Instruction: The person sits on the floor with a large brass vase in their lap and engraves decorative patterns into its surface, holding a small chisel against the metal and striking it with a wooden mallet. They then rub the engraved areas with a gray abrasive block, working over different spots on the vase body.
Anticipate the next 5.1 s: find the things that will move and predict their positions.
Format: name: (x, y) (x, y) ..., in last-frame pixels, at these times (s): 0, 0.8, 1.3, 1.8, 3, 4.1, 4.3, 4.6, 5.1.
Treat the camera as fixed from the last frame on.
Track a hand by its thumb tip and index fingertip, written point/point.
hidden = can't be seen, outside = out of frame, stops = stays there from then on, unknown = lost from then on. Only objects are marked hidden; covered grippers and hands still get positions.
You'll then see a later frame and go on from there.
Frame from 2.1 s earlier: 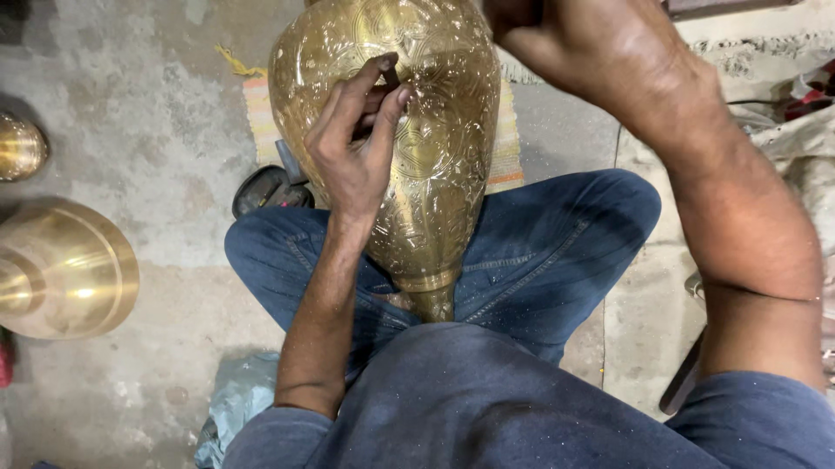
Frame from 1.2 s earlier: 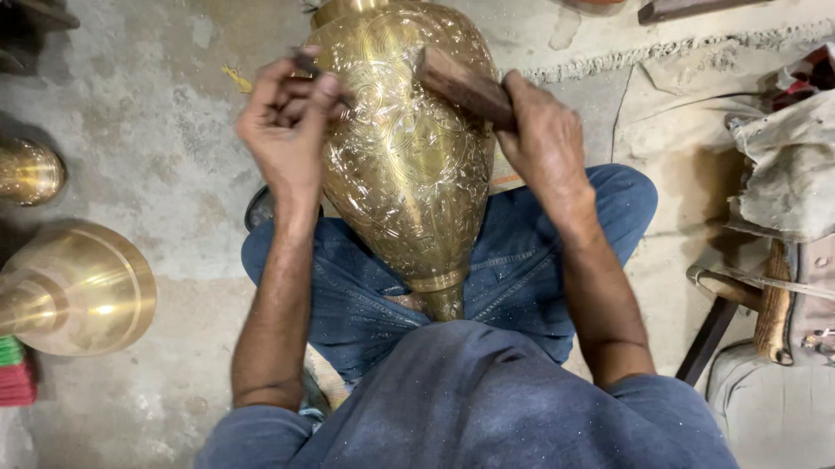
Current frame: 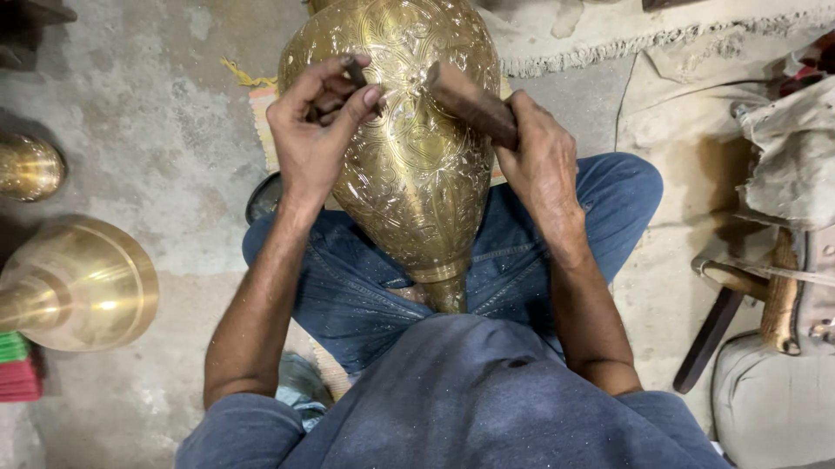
small dark metal chisel: (360, 78) (259, 94) (257, 91) (336, 61) (431, 34) stops
wooden stick mallet: (478, 107) (520, 102) (516, 114) (522, 87) outside outside (537, 4) (543, 15) (544, 21)
left hand: (371, 94)/(358, 62) (262, 75)/(266, 67) (262, 80)/(264, 74) (354, 69)/(343, 52) (433, 50)/(425, 22) stops
right hand: (502, 138)/(512, 113) (486, 107)/(508, 84) (479, 99)/(487, 93) (497, 105)/(519, 77) outside (523, 12)/outside unknown

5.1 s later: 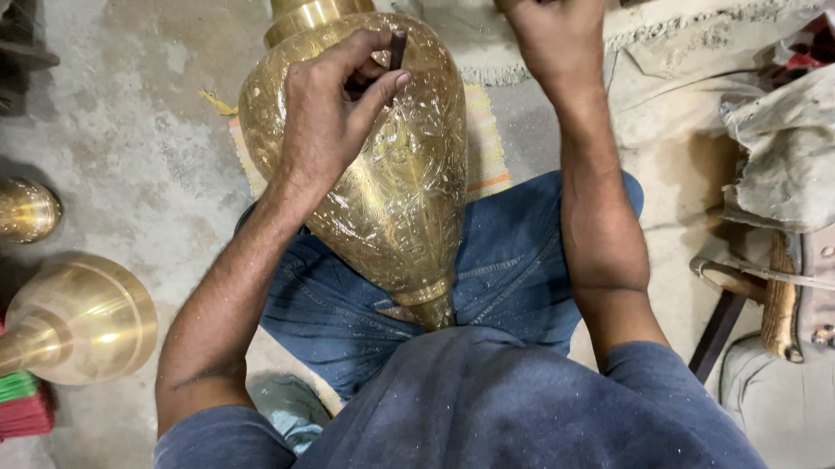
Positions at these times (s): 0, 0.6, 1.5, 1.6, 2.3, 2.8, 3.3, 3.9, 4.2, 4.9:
wooden stick mallet: (510, 34) (510, 43) (451, 24) (505, 17) (458, 30) (460, 31) (461, 40) (517, 27) (522, 30) (526, 33)
left hand: (398, 76)/(389, 45) (399, 74)/(390, 42) (403, 76)/(395, 42) (403, 76)/(395, 41) (404, 79)/(398, 43) (408, 78)/(402, 41) (406, 77)/(401, 39) (410, 80)/(407, 39) (409, 79)/(404, 40) (411, 81)/(413, 41)
right hand: outside/(502, 12) (493, 2)/(497, 12) (487, 40)/(487, 20) (487, 31)/(494, 12) (494, 48)/(496, 17) (495, 52)/(499, 20) (491, 54)/(496, 40) (496, 54)/(507, 42) (503, 57)/(503, 45) (504, 55)/(517, 49)

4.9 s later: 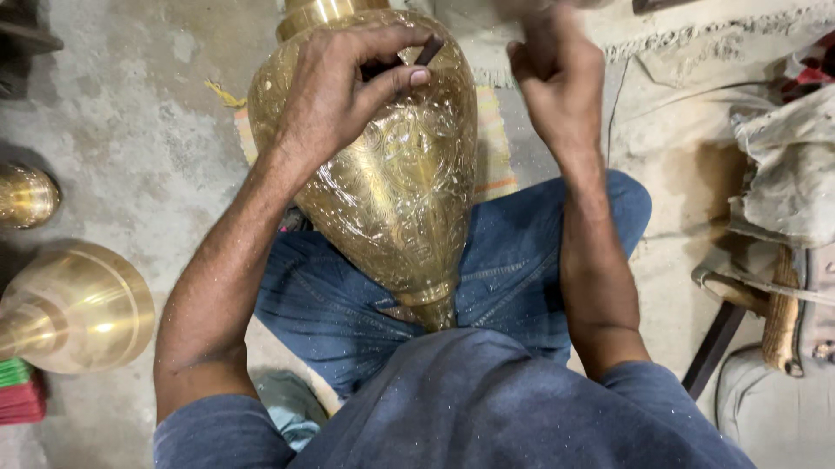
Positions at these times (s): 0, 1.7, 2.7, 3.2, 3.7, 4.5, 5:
small dark metal chisel: (424, 56) hidden hidden hidden hidden (374, 172) (372, 172)
wooden stick mallet: (540, 36) (591, 150) (497, 319) stops
gray abrasive block: hidden (280, 183) (276, 172) (365, 136) (361, 150) (393, 224) (391, 224)
left hand: (421, 80)/(425, 40) (173, 59)/(178, 68) (286, 155)/(265, 157) (395, 149)/(335, 120) (352, 187)/(352, 161) (368, 182)/(373, 160) (366, 184)/(371, 164)
right hand: (515, 57)/(529, 52) (575, 184)/(608, 157) (496, 241)/(498, 207) (407, 162)/(405, 106) (401, 162)/(403, 115) (385, 172)/(383, 145) (381, 175)/(378, 159)

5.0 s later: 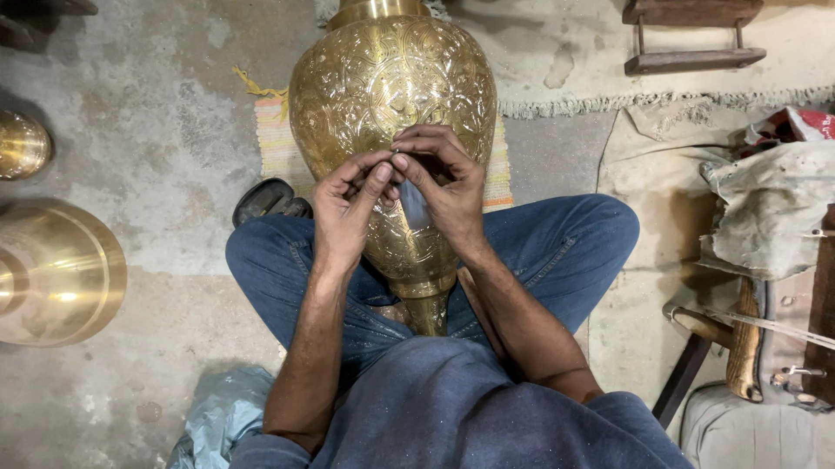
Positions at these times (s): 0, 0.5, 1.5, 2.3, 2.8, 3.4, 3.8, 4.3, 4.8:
small dark metal chisel: (393, 162) (394, 161) hidden (358, 143) (357, 154) (345, 163) (345, 153) (344, 144) (336, 156)
gray abrasive block: (415, 199) (416, 197) (411, 172) (389, 118) (395, 99) stops
left hand: (386, 172)/(391, 155) (386, 173)/(390, 155) (416, 216)/(376, 175) (354, 159)/(352, 132) (365, 154)/(364, 126) (363, 170)/(365, 133) (360, 166)/(364, 130) (363, 158)/(365, 126) (356, 163)/(362, 128)
right hand: (401, 164)/(401, 150) (402, 163)/(401, 150) (421, 186)/(426, 131) (381, 171)/(395, 80) (372, 161)/(409, 55) (365, 172)/(399, 62) (368, 161)/(403, 58) stops

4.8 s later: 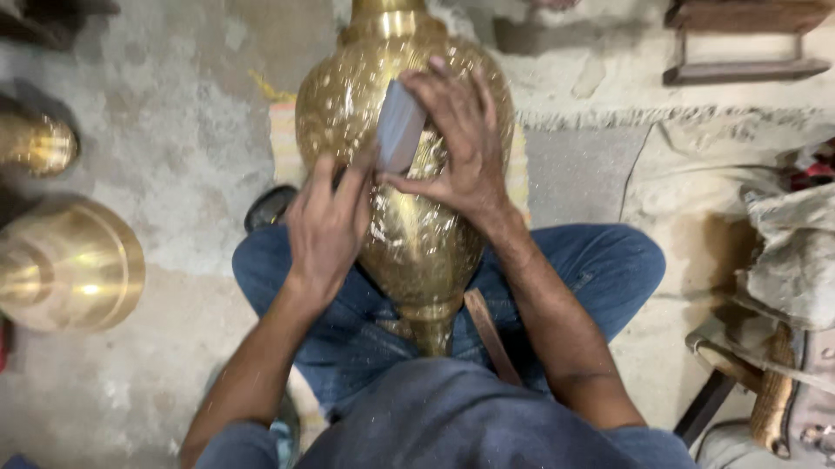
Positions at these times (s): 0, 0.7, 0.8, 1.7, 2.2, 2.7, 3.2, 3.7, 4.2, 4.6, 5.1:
small dark metal chisel: (342, 176) hidden hidden hidden (343, 181) (347, 158) hidden hidden hidden hidden hidden
right hand: (377, 182)/(413, 78) (376, 182)/(414, 77) (376, 180)/(413, 75) (370, 176)/(407, 63) (374, 175)/(414, 64) (372, 174)/(416, 65) (374, 170)/(415, 62) (375, 172)/(416, 60) (372, 175)/(414, 62) (370, 174)/(413, 58) (368, 172)/(410, 56)

